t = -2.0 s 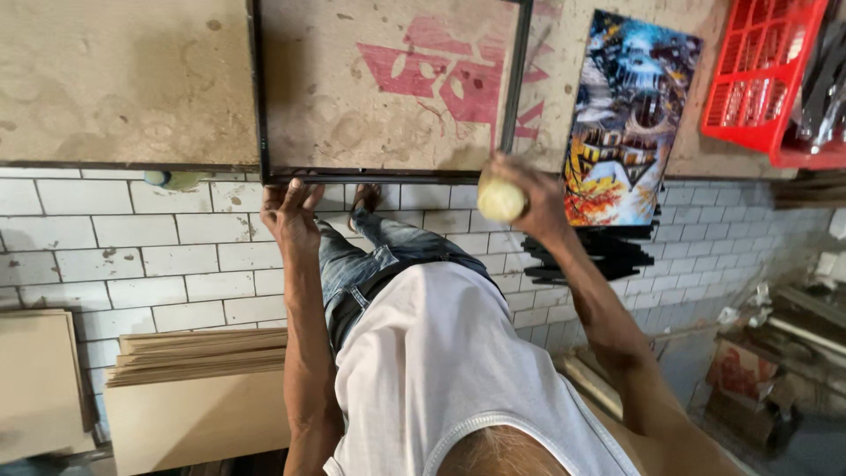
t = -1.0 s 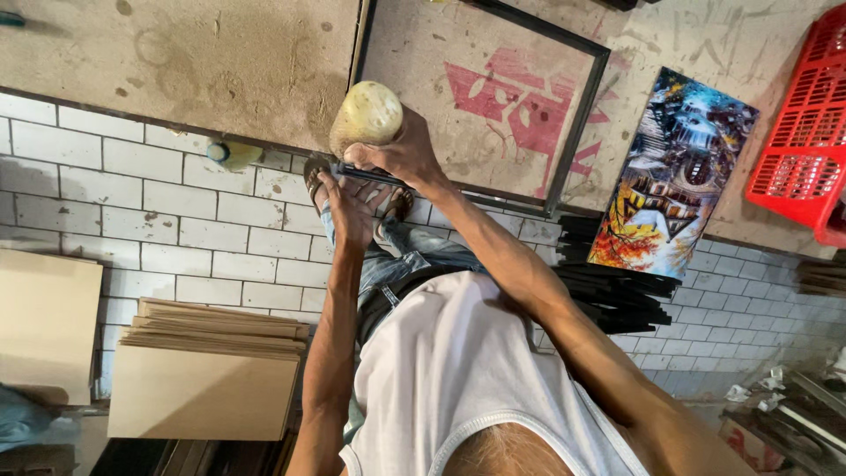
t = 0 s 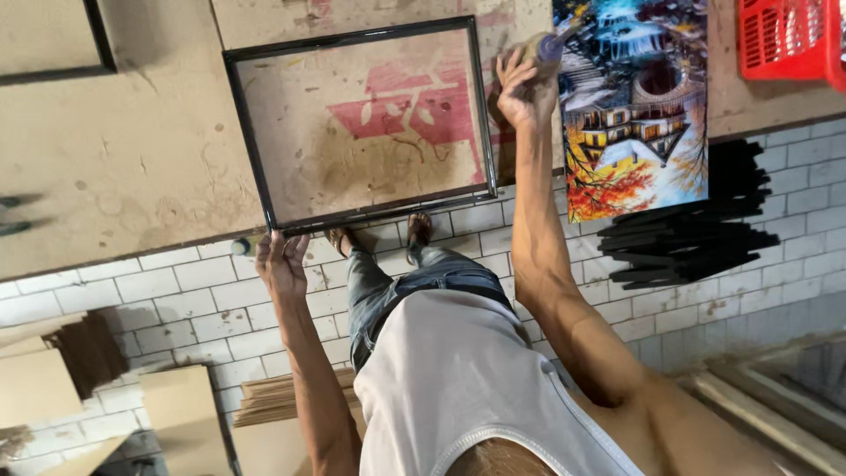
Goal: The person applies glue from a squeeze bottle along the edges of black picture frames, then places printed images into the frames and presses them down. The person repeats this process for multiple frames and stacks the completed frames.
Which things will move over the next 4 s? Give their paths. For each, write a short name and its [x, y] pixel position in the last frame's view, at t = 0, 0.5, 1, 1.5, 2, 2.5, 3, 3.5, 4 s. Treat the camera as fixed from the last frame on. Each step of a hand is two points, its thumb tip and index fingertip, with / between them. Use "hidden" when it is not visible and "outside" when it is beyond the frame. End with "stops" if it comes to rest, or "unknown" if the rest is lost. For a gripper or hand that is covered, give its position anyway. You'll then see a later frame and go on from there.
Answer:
black picture frame: [364, 126] [364, 124] [365, 126] [355, 122] [314, 112] [322, 112] [342, 112] [353, 115] [327, 112]
left hand: [272, 218]/[271, 218] [275, 224]/[283, 225] [298, 229]/[277, 217] [310, 232]/[283, 193] [292, 220]/[259, 180] [296, 220]/[265, 185] [302, 223]/[268, 186] [304, 223]/[270, 183] [302, 223]/[256, 166]
right hand: [561, 35]/[488, 37] [508, 107]/[484, 110] [427, 75]/[415, 72] outside/[371, 18] outside/[329, 14] outside/[332, 26] [541, 133]/[547, 112] [524, 141]/[530, 102] [284, 20]/[283, 21]

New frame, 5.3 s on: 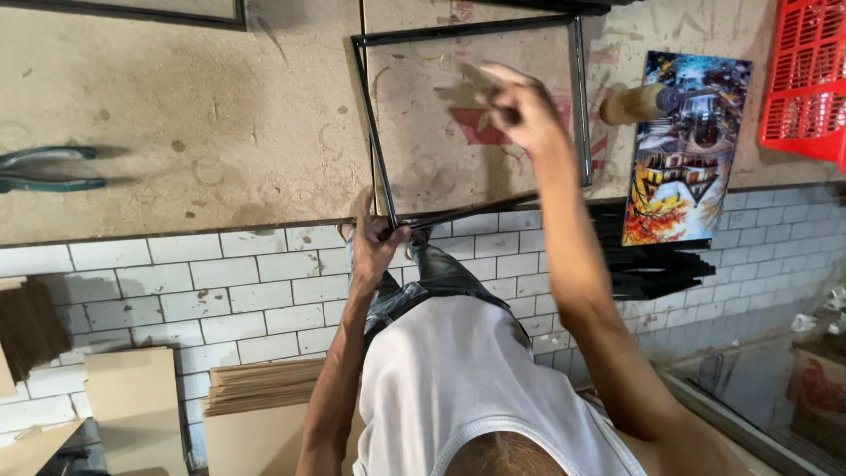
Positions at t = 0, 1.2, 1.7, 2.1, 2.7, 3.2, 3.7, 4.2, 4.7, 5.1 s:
black picture frame: [478, 116] [487, 127] [498, 107] [467, 140] [456, 120] [437, 115] stops
left hand: [413, 219]/[373, 171] [372, 251]/[361, 210] [345, 263]/[335, 219] [345, 253]/[335, 215] [345, 218]/[336, 191] [395, 211]/[384, 197] [630, 252]/[646, 245] [640, 260]/[666, 249] [641, 258]/[677, 245] [635, 261]/[682, 244]
right hand: [493, 96]/[481, 58] [588, 189]/[588, 165] [632, 208]/[661, 176] [570, 205]/[586, 186] [525, 196]/[557, 168] [544, 232]/[562, 203] [661, 262]/[673, 253] [710, 235]/[712, 226] [707, 236]/[708, 232] [702, 237]/[705, 237]

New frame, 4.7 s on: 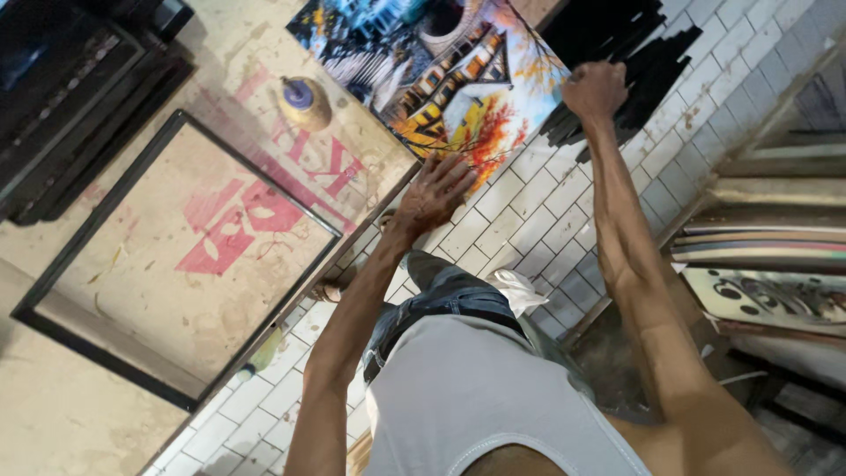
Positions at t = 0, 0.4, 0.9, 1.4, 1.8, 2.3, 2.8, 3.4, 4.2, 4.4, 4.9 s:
autumn house picture print: [434, 69] [434, 69] [434, 69] [434, 69] [434, 69] [421, 46] [445, 2] [215, 240] [164, 295] [161, 273] [173, 259]
left hand: [482, 194]/[497, 156] [480, 201]/[498, 153] [473, 200]/[487, 153] [475, 185]/[467, 151] [444, 108]/[400, 61] [413, 88]/[386, 51] [426, 82]/[428, 72] [300, 337]/[284, 336] [175, 397]/[144, 393] [168, 369]/[134, 373] [171, 357]/[146, 358]
right hand: [567, 74]/[568, 67] [567, 77]/[572, 72] [565, 74]/[575, 70] [431, 62]/[428, 13] [258, 40]/[258, 15] [260, 41]/[252, 14] outside [406, 198]/[432, 116] [254, 167]/[229, 124] [228, 152]/[208, 104] [240, 167]/[215, 113]

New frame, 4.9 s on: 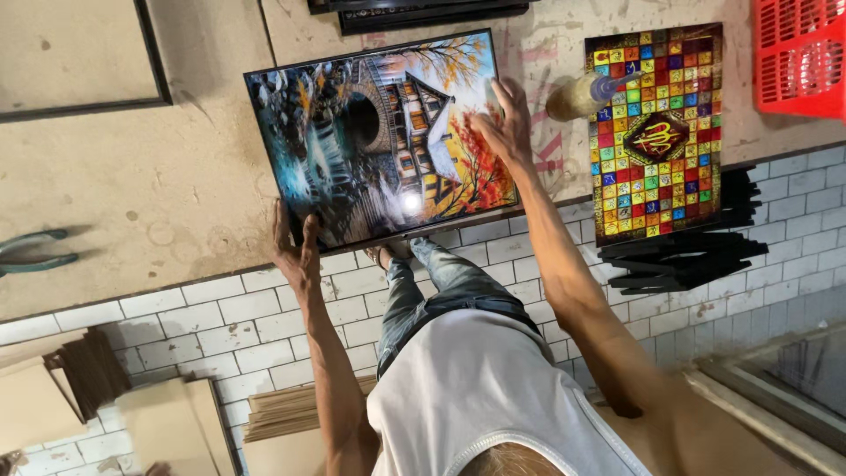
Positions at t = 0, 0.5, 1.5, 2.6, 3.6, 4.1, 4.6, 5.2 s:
black picture frame: [386, 140] [386, 144] [391, 153] [383, 156] [387, 174] outside outside outside
autumn house picture print: [386, 140] [386, 144] [391, 153] [383, 156] [387, 174] outside outside outside
left hand: [313, 210]/[279, 196] [307, 246]/[293, 230] [260, 86]/[226, 62] [424, 245]/[402, 196] [272, 231]/[274, 210] [113, 105]/[104, 42] outside outside
right hand: [467, 113]/[490, 65] [506, 205]/[512, 177] [468, 65]/[492, 27] [357, 128]/[346, 29] [521, 226]/[513, 217] [671, 37]/[642, 24] outside outside

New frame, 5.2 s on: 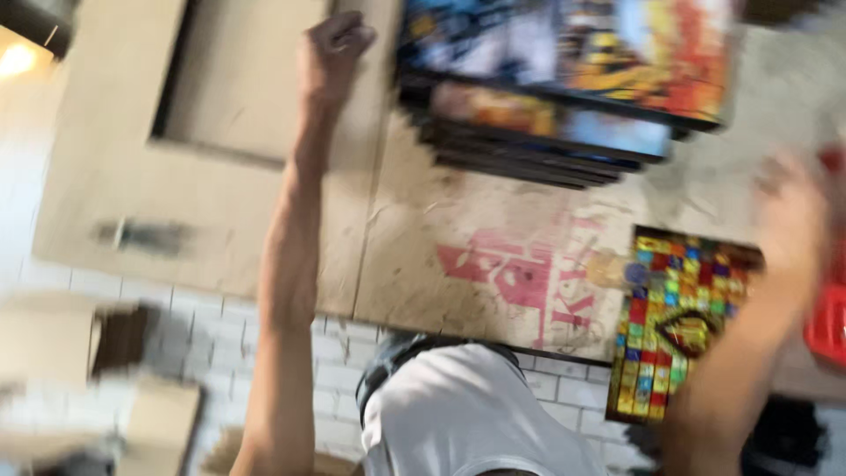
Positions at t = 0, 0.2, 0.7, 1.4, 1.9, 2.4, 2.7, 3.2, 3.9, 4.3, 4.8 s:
glue squeeze bottle: [616, 271] [616, 271] [617, 279] [674, 358] [617, 325] [608, 294] [608, 294] [608, 294] [608, 294] [614, 288] [544, 292]
black picture frame: [238, 73] [238, 85] [227, 131] [366, 282] [446, 239] [443, 248] [438, 250] [438, 253] [442, 246] [439, 249] [425, 259]
left hand: [369, 38]/[357, 17] [301, 128]/[280, 114] [290, 154]/[283, 133] [265, 391]/[283, 386] [346, 295]/[367, 296] [358, 299]/[365, 300] [356, 311]/[363, 299] [355, 311]/[362, 299] [358, 311]/[361, 300] [338, 296]/[321, 292] [320, 312]/[312, 305]
right hand: [789, 170]/[784, 152] [730, 282]/[714, 277] [660, 278]/[615, 247] [699, 386]/[663, 334] [643, 328]/[612, 290] [467, 251]/[470, 215] [447, 221]/[433, 187] [444, 232]/[413, 197] [604, 315]/[569, 283] [649, 293]/[601, 249] [547, 308]/[552, 266]

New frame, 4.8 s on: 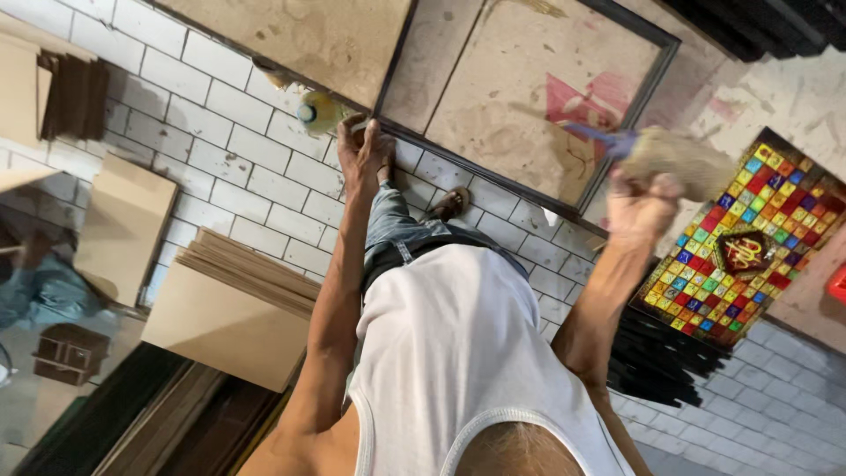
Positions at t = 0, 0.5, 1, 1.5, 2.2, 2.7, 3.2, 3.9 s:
glue squeeze bottle: [668, 161] [468, 107] [439, 112] [453, 81] outside outside outside [656, 43]
black picture frame: [522, 86] [510, 79] [518, 87] [514, 77] [504, 69] [512, 76] stops
left hand: [381, 111]/[368, 101] [407, 134]/[371, 90] [410, 141]/[381, 95] [410, 138]/[382, 76] [406, 132]/[383, 73] [407, 130]/[369, 104] [404, 133]/[374, 102] [404, 127]/[376, 106]
right hand: [654, 182]/[676, 138] [469, 116]/[475, 104] [433, 127]/[453, 88] [444, 92]/[470, 51] outside [523, 2]/outside outside [620, 42]/[677, 8]

